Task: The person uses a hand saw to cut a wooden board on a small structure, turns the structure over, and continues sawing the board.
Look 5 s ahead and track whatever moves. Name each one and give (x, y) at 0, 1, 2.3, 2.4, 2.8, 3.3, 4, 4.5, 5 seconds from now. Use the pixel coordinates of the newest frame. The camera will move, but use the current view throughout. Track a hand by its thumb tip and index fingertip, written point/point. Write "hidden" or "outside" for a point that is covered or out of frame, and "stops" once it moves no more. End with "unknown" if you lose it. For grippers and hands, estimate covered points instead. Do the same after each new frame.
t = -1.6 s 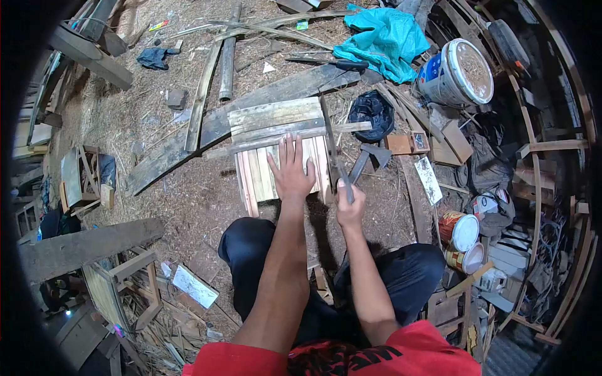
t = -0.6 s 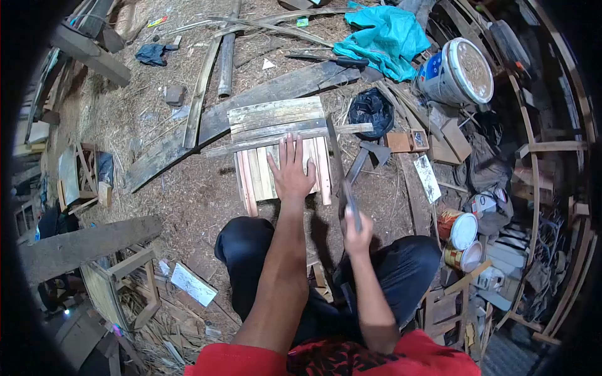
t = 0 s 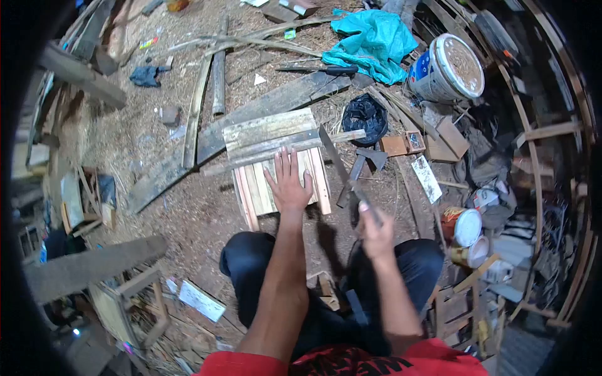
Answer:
hand saw: (347, 179) (360, 186) (343, 161) (341, 155) (333, 159) (337, 161) (333, 151) (337, 161) (341, 178)
left hand: (306, 174)/(292, 149) (312, 165)/(290, 144) (303, 134)/(283, 118) stops
right hand: (362, 206)/(364, 226) (361, 202)/(356, 217) (359, 180)/(354, 200) (356, 175)/(352, 195) (347, 184)/(344, 201) (351, 184)/(349, 203) (344, 173)/(343, 191) (353, 185)/(350, 204) (351, 205)/(349, 219)

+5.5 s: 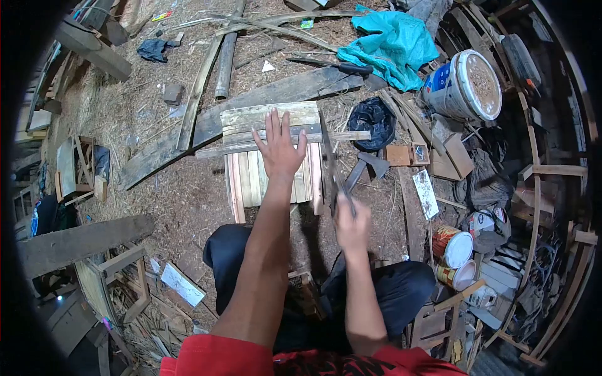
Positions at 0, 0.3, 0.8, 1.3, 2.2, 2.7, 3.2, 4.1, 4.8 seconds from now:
hand saw: (335, 168) (339, 187) (333, 164) (330, 151) (337, 184) (336, 175) (331, 148) (335, 171) (336, 184)
right hand: (343, 195)/(340, 212) (345, 219)/(341, 238) (342, 186)/(338, 204) (341, 174)/(336, 190) (346, 212)/(344, 234) (345, 205)/(343, 226) (339, 170)/(334, 189) (345, 208)/(341, 227) (343, 218)/(339, 236)

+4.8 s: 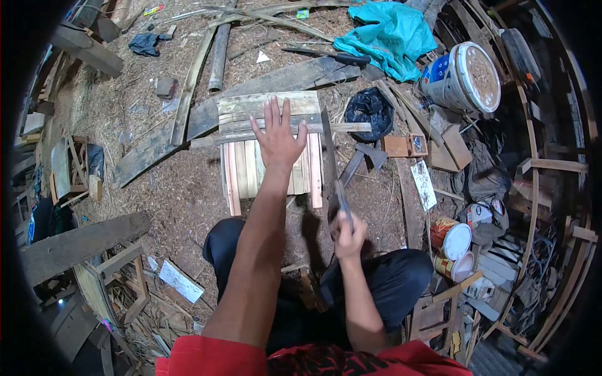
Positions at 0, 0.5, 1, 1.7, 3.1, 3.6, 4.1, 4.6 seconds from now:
hand saw: (335, 177) (335, 172) (338, 182) (335, 169) (332, 144) (337, 147) (342, 179) (343, 167)
right hand: (343, 212)/(339, 230) (340, 210)/(334, 226) (341, 219)/(342, 228) (339, 200)/(339, 208) (338, 168)/(338, 176) (340, 172)/(339, 177) (346, 200)/(343, 211) (350, 189)/(346, 208)

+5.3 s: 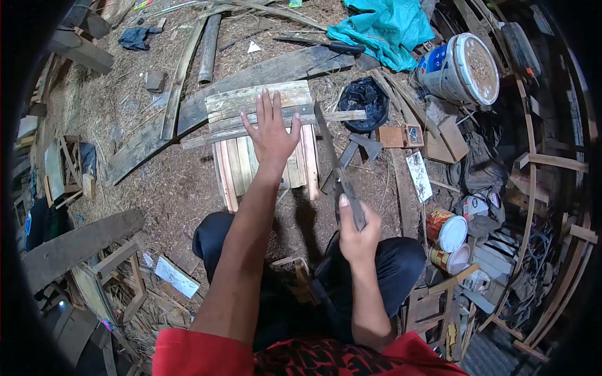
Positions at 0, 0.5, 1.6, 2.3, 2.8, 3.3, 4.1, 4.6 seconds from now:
hand saw: (337, 170) (329, 142) (336, 162) (337, 167) (331, 153) (329, 143) (327, 156) (348, 162)
right hand: (343, 192)/(340, 209) (336, 163)/(333, 180) (344, 187)/(342, 201) (343, 187)/(340, 202) (335, 171)/(333, 181) (335, 163)/(334, 175) (330, 185)/(329, 196) (356, 192)/(356, 211)

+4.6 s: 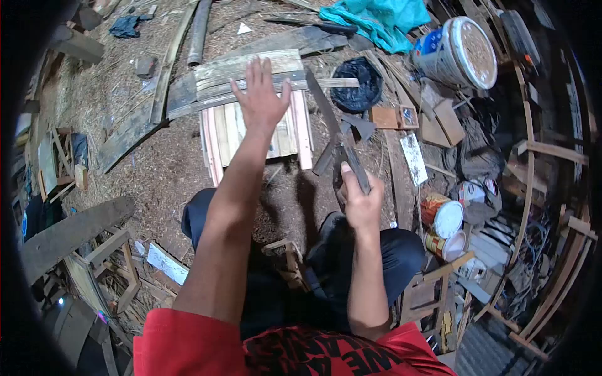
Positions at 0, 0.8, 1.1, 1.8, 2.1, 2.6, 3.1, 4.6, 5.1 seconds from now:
hand saw: (336, 134) (322, 153) (318, 152) (313, 121) (313, 110) (315, 124) (317, 128) (325, 144) (319, 111)
left hand: (286, 83)/(265, 60) (285, 119)/(271, 90) stops
right hand: (344, 167)/(345, 187) (325, 188)/(324, 202) (319, 193)/(319, 203) (319, 152)/(318, 164) (319, 140)/(317, 150) (316, 157)/(315, 164) (321, 159)/(318, 165) (327, 173)/(327, 188) (328, 138)/(321, 142)

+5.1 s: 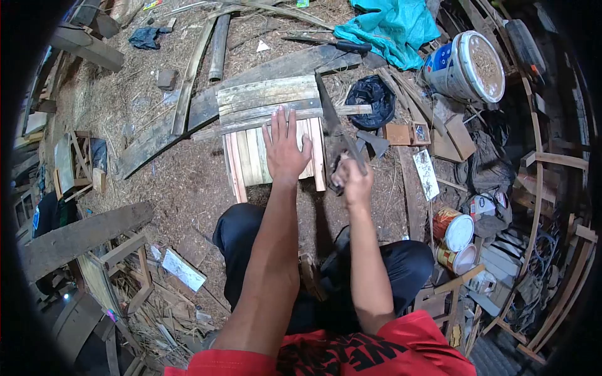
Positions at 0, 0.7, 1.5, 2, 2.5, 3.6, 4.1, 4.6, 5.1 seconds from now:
hand saw: (336, 132) (360, 161) (336, 138) (338, 161) (339, 152) (338, 162) (335, 133) (338, 155) (340, 165)
left hand: (305, 136)/(291, 108) (305, 139)/(291, 110) (310, 105)/(294, 81) (306, 103)/(295, 81) (305, 102)/(294, 80) (304, 108)/(292, 86) stops
right hand: (344, 157)/(338, 160) (360, 207)/(354, 216) (344, 179)/(340, 192) (346, 198)/(341, 212) (347, 184)/(341, 200) (350, 199)/(344, 216) (347, 168)/(343, 187) (348, 187)/(342, 202) (349, 199)/(341, 217)

